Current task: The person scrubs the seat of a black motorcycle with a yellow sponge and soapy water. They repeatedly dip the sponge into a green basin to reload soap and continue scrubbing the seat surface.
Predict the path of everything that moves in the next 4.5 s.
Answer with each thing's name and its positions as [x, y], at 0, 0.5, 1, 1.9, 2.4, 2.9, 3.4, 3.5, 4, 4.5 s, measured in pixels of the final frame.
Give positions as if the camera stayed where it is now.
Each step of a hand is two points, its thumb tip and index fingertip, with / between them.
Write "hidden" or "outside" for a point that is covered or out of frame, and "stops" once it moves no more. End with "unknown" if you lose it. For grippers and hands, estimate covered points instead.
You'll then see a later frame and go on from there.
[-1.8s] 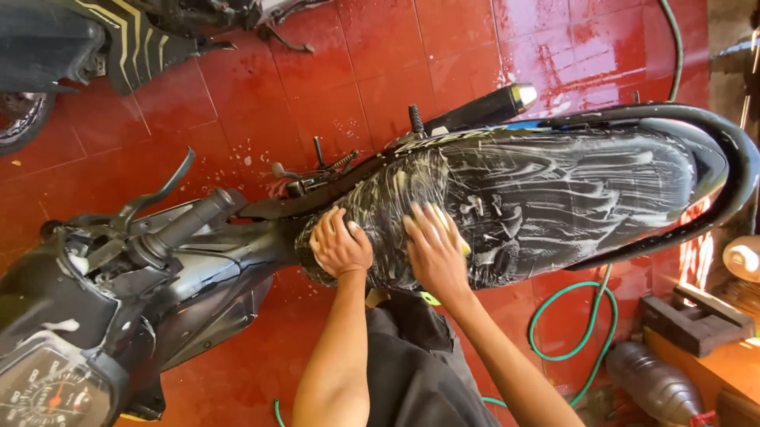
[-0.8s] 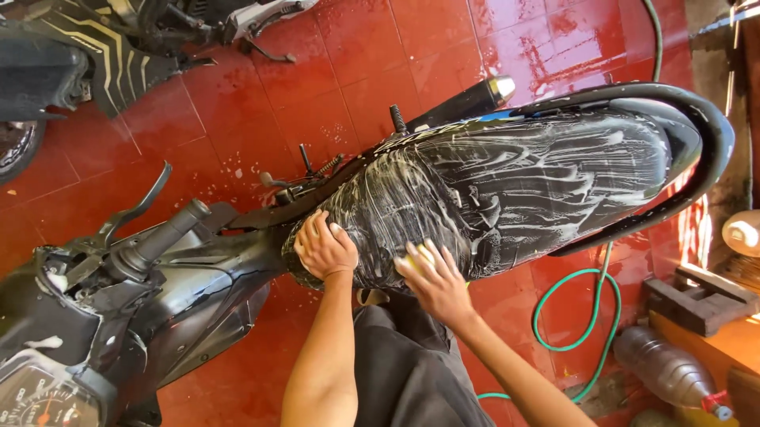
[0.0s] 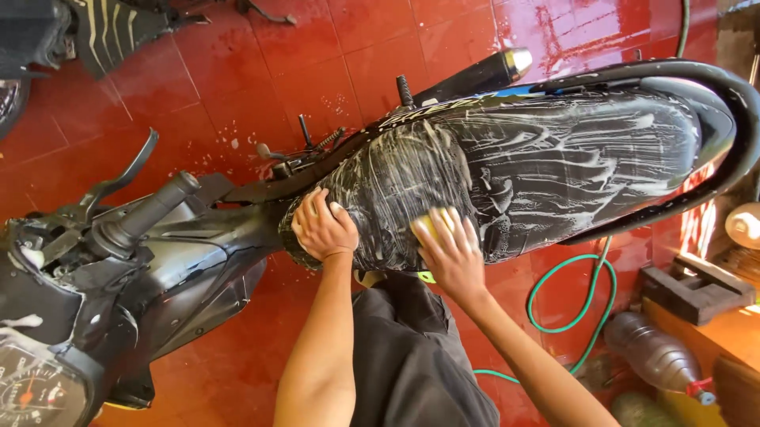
yellow sponge: [432, 225] [409, 121] [467, 118] [519, 122] [625, 166] [520, 200] [561, 184] [515, 206] [651, 113] [643, 125]
left hand: [331, 205]/[327, 191] [331, 203]/[326, 189] [329, 200]/[326, 187] [411, 180]/[388, 162] [402, 179]/[385, 158] [400, 181]/[383, 161] [403, 181]/[388, 159] [402, 179]/[389, 158] [402, 181]/[388, 160] [401, 176]/[386, 154]
right hand: [418, 247]/[413, 223] [390, 132]/[393, 123] [448, 126]/[456, 98] [492, 124]/[525, 92] [600, 160]/[655, 143] [504, 210]/[529, 183] [538, 202]/[562, 168] [487, 226]/[507, 188] [616, 112]/[662, 84] [621, 147]/[663, 112]

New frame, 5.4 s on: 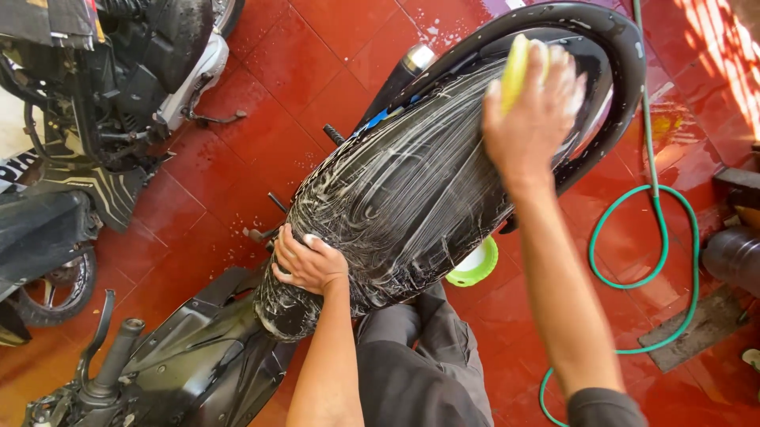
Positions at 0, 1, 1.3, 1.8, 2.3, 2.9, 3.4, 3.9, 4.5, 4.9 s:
yellow sponge: [518, 74] [358, 222] [491, 111] [545, 111] [568, 93] [408, 189] [552, 52] [389, 196] [410, 133] [442, 134]
right hand: [495, 82]/[535, 45] [345, 247]/[339, 215] [485, 134]/[495, 93] [517, 124]/[554, 112] [572, 104]/[580, 93] [421, 193]/[398, 207] [563, 75]/[559, 61] [404, 208]/[402, 206] [419, 151]/[416, 155] [448, 146]/[447, 140]

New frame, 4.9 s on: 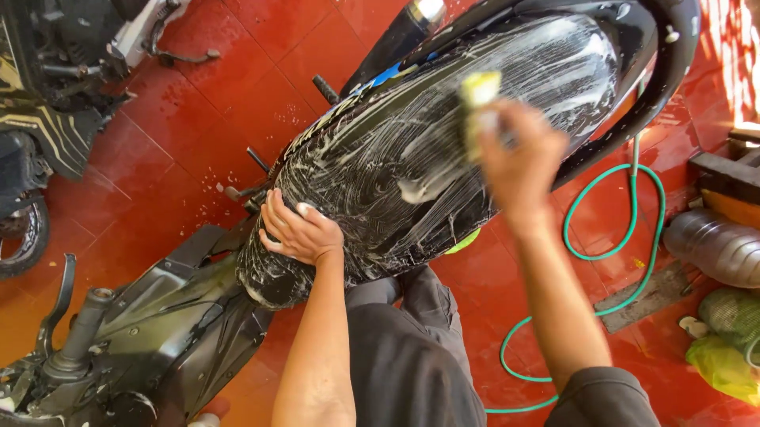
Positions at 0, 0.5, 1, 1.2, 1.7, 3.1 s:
yellow sponge: [480, 104] [469, 106] [627, 4] [425, 84] [543, 14] [381, 229]
right hand: [483, 119]/[485, 112] [467, 124]/[463, 124] [612, 41]/[617, 18] [438, 118]/[422, 109] [550, 31]/[550, 38] [394, 243]/[387, 240]

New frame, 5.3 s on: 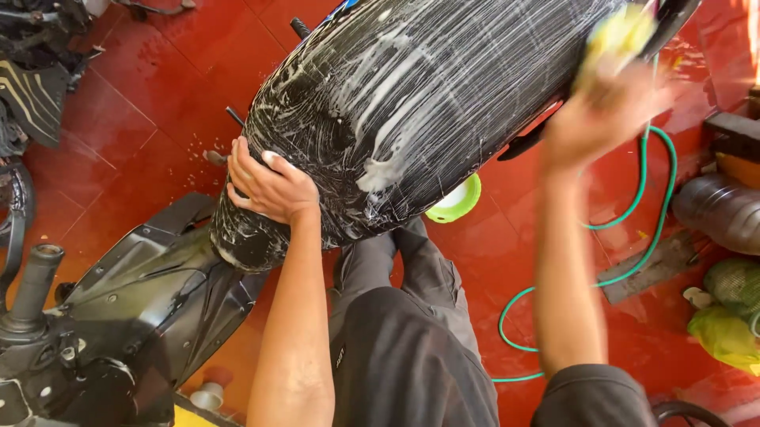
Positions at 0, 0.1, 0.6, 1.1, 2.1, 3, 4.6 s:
yellow sponge: [617, 43] [491, 172] [647, 38] [399, 189] outside hidden hidden
left hand: [265, 155]/[244, 139] [261, 151]/[239, 134] [262, 152]/[244, 136] [257, 153]/[240, 137] [251, 158]/[230, 143] [240, 162]/[222, 146] [242, 158]/[223, 142]
right hand: [612, 70]/[636, 64] [484, 179]/[488, 185] [637, 49]/[627, 52] [441, 193]/[442, 204] [649, 3]/outside unknown

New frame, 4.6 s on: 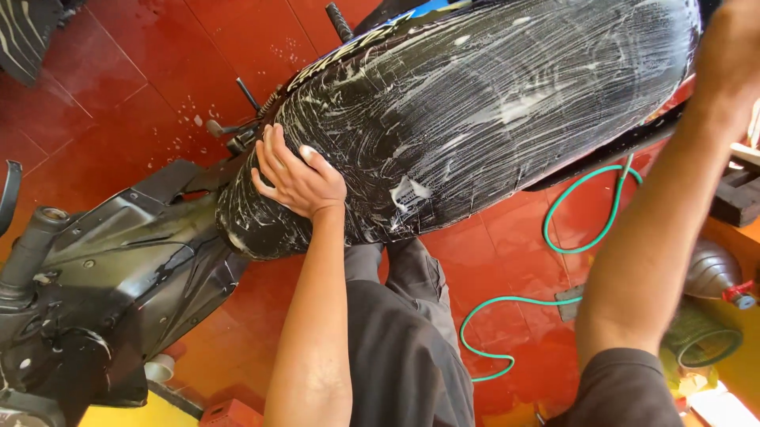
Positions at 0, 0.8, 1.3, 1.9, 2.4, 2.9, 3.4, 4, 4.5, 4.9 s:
yellow sponge: hidden hidden [321, 74] [493, 17] [457, 94] [429, 153] [543, 131] [713, 97] [395, 233] [408, 238]
left hand: [302, 151]/[280, 128] [298, 155]/[275, 131] [295, 153]/[274, 131] [292, 154]/[273, 132] [297, 149]/[277, 127] [310, 143]/[289, 119] [315, 147]/[292, 124] [311, 150]/[290, 127] [314, 147]/[293, 123] [315, 146]/[294, 122]

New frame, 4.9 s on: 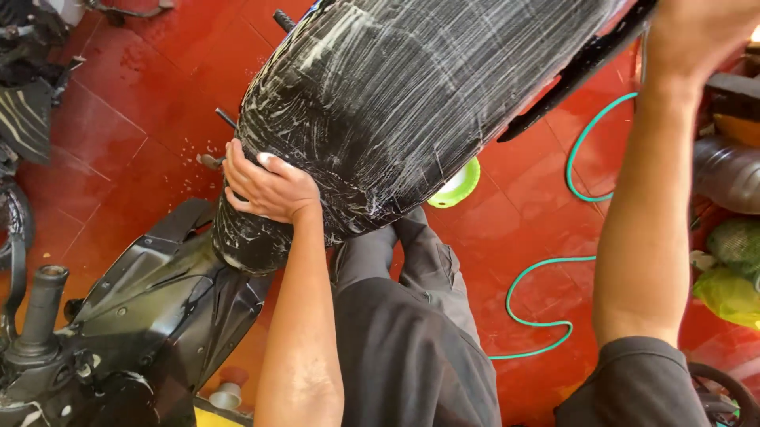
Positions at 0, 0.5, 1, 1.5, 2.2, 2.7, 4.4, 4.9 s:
yellow sponge: [376, 219] [393, 221] [641, 34] [389, 179] [328, 177] outside hidden [270, 77]
left hand: [259, 159]/[237, 143] [266, 160]/[242, 143] [262, 164]/[240, 147] [247, 161]/[228, 146] [249, 161]/[224, 146] [249, 161]/[223, 146] [245, 168]/[220, 155] [249, 170]/[226, 156]
right hand: outside/[697, 14] [424, 220]/[418, 227] [628, 34]/[629, 41] [429, 197]/[408, 199] [366, 175]/[362, 175] [515, 19]/[526, 4] unknown

